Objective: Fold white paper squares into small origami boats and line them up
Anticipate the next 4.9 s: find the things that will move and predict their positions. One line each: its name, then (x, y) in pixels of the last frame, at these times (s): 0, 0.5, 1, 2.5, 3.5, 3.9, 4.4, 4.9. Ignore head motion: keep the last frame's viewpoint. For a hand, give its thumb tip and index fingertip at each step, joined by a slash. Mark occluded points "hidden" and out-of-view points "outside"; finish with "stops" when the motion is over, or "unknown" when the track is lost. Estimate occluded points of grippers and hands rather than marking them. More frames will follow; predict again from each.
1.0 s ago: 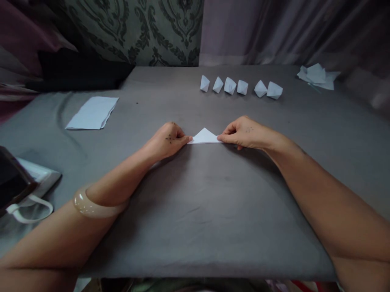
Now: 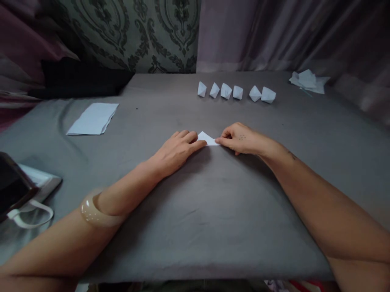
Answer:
partly folded white paper: (205, 140) (203, 139) (202, 140) (199, 115) (195, 132) (192, 106) (193, 119) (192, 117)
left hand: (196, 148)/(207, 145) (200, 152)/(203, 149) (190, 160)/(191, 163) (188, 126)/(188, 131) (192, 116)/(196, 121) (185, 92)/(190, 100) (189, 107)/(192, 112) (191, 109)/(195, 107)
right hand: (215, 142)/(224, 148) (219, 146)/(208, 145) (203, 156)/(196, 143) (232, 116)/(224, 122) (202, 125)/(206, 119) (200, 102)/(192, 94) (200, 121)/(189, 104) (199, 122)/(188, 97)

